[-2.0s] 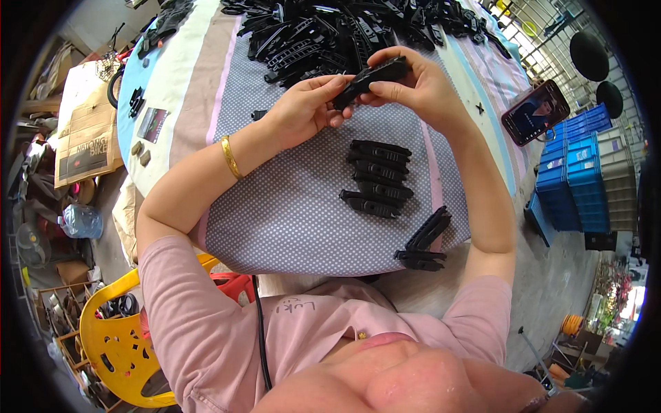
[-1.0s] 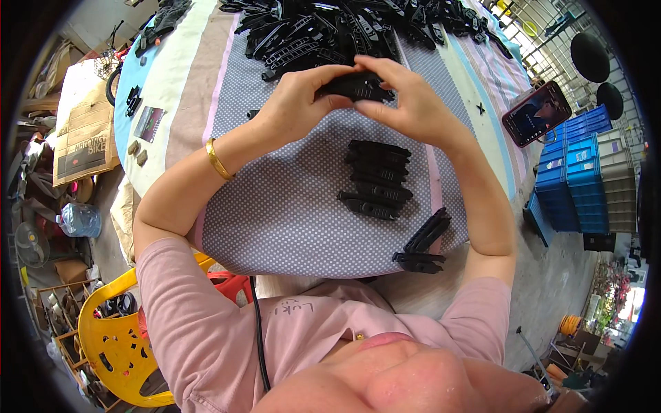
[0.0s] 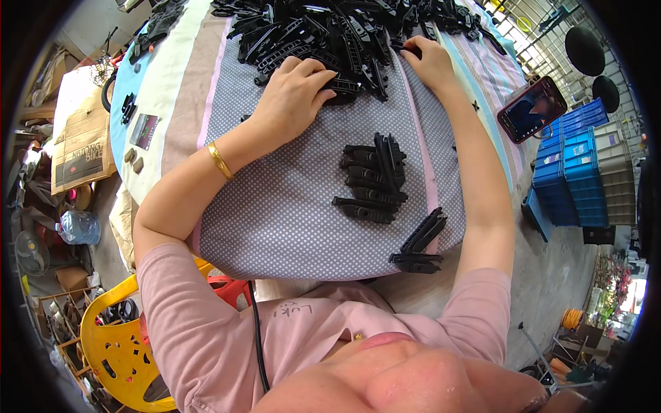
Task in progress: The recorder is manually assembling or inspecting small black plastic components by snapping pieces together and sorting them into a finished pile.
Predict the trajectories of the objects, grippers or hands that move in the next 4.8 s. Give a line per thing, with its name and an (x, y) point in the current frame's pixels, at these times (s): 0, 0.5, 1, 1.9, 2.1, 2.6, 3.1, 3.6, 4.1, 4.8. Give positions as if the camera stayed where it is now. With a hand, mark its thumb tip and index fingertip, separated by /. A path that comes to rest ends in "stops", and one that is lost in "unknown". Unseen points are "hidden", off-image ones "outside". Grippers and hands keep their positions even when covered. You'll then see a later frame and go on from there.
black plastic base piece: (336, 84) (321, 83) (350, 91) (348, 86) (362, 119) (376, 144) stops
black plastic cover piece: (405, 47) (362, 66) (358, 87) (352, 82) (367, 117) (378, 142) stops
black plastic base piece: hidden hidden hidden hidden hidden (336, 105) (342, 80) (351, 91) (341, 96) (346, 110)
black plastic cover piece: hidden hidden hidden hidden hidden hidden (423, 45) (409, 50) (369, 94) (351, 109)
left hand: (329, 91)/(331, 71) (319, 62)/(331, 72) (345, 95)/(343, 87) (342, 101)/(343, 73) (350, 135)/(357, 109) (331, 113)/(329, 98) (342, 90)/(346, 70) (340, 90)/(350, 77) (330, 76)/(348, 86) (337, 120)/(348, 88)
right hand: (402, 50)/(406, 41) (371, 78)/(365, 47) (350, 106)/(342, 80) (362, 100)/(356, 79) (395, 86)/(378, 57) (416, 36)/(421, 34) (427, 52)/(428, 42) (408, 66)/(410, 50) (379, 107)/(366, 81) (358, 128)/(354, 87)

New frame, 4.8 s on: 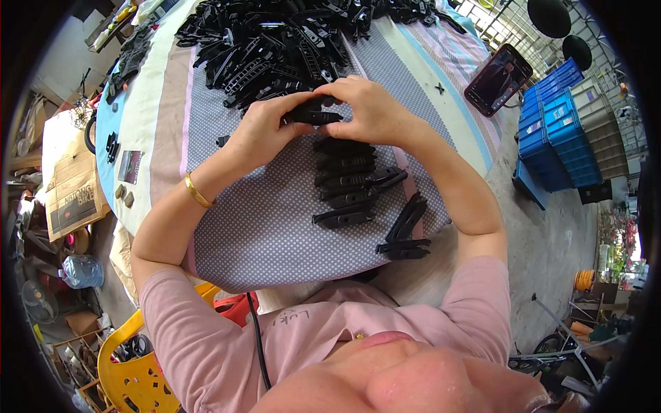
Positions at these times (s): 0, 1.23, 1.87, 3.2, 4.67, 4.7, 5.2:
black plastic base piece: (312, 116) (318, 120) (332, 165) stops
black plastic cover piece: (316, 114) (323, 119) (336, 163) stops
black plastic base piece: hidden hidden hidden (305, 90) (328, 98) (328, 97) (361, 146)
black plastic cover piece: hidden hidden hidden (356, 61) (336, 94) (336, 93) (367, 143)
left hand: (304, 127)/(310, 94) (264, 122)/(262, 68) (309, 106)/(306, 77) (310, 96)/(313, 78) (318, 106)/(325, 80) (317, 106)/(325, 80) (345, 153)/(354, 132)
right hand: (325, 130)/(315, 93) (329, 126)/(324, 110) (362, 64)/(356, 58) (368, 67)/(349, 50) (339, 117)/(337, 89) (339, 116)/(337, 88) (355, 43)/(351, 39)

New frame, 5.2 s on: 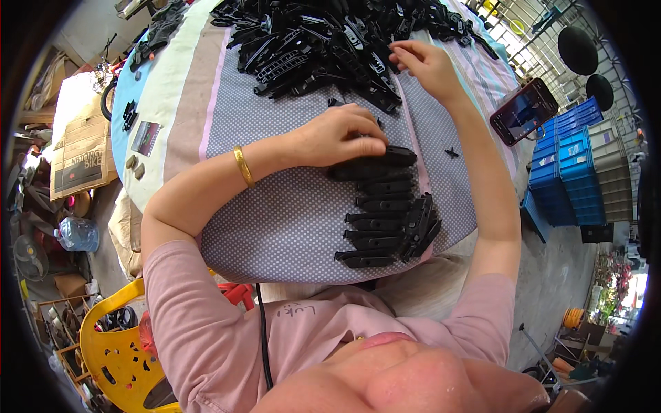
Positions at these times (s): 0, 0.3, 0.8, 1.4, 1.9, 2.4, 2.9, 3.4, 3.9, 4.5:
black plastic base piece: (353, 112) (359, 114) (345, 94) (362, 93) (360, 100) (380, 137) (358, 123) stops
black plastic cover piece: hidden hidden (372, 85) (371, 90) (367, 98) (386, 136) (363, 122) stops
black plastic base piece: hidden hidden hidden hidden hidden hidden hidden (318, 73) (340, 82) (361, 82)
black plastic cover piece: hidden hidden hidden hidden hidden hidden hidden (406, 56) (353, 73) (366, 80)
left hand: (369, 161)/(381, 141) (350, 121)/(356, 100) (356, 109)/(356, 90) (351, 99)/(355, 76) (350, 112)/(355, 89) (372, 147)/(377, 126) (305, 89)/(304, 72) (311, 78)/(306, 63) (358, 102)/(356, 88) (352, 85)/(349, 60)
right hand: (394, 53)/(390, 48) (348, 44)/(364, 38) (364, 97)/(362, 68) (361, 101)/(359, 68) (368, 113)/(373, 90) (408, 34)/(407, 26) (395, 20)/(394, 16) (395, 62)/(395, 47) (359, 90)/(359, 63) (365, 95)/(369, 70)

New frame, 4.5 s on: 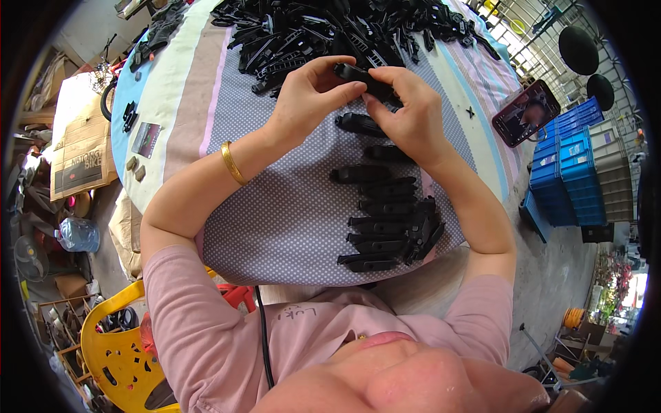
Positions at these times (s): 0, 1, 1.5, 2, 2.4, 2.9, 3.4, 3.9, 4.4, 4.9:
black plastic base piece: (365, 84) (395, 162) (395, 171) (395, 171) (395, 171) (395, 171) hidden hidden hidden hidden
black plastic cover piece: (370, 82) (399, 160) (399, 169) (399, 169) (399, 169) (399, 169) hidden hidden hidden hidden
black plastic base piece: hidden (341, 95) (344, 79) (342, 80) (351, 76) (365, 82) (379, 140) (370, 156) stops
black plastic cover piece: hidden hidden (394, 24) (357, 82) (357, 75) (370, 80) (384, 138) (374, 154) stops
black plastic base piece: hidden hidden hidden hidden hidden hidden hidden (370, 110) (354, 87) (343, 70)
black plastic cover piece: hidden hidden hidden hidden hidden hidden hidden hidden (367, 33) (370, 61)
left hand: (355, 87)/(353, 61) (379, 164)/(394, 144) (344, 95)/(340, 78) (353, 100)/(340, 79) (353, 85)/(348, 67) (352, 86)/(348, 69) (366, 145)/(367, 124) (357, 117)/(368, 101) (358, 100)/(348, 83) (345, 77)/(342, 58)
right hand: (369, 97)/(373, 72) (403, 39)/(401, 34) (381, 25)/(386, 16) (361, 75)/(350, 76) (366, 78)/(364, 67) (366, 101)/(369, 76) (402, 67)/(404, 61) (388, 85)/(384, 80) (360, 26)/(371, 35) (380, 51)/(381, 47)

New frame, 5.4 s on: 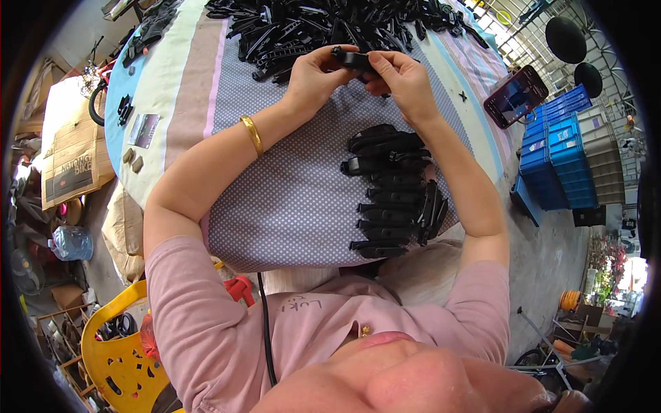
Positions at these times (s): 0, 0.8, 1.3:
black plastic base piece: (351, 64) (366, 72) (371, 126)
black plastic cover piece: (359, 61) (373, 72) (379, 125)
left hand: (355, 72)/(354, 52) (364, 80)/(369, 59) (366, 141)/(375, 115)
right hand: (373, 55)/(364, 57) (371, 95)/(373, 69) (378, 139)/(373, 122)

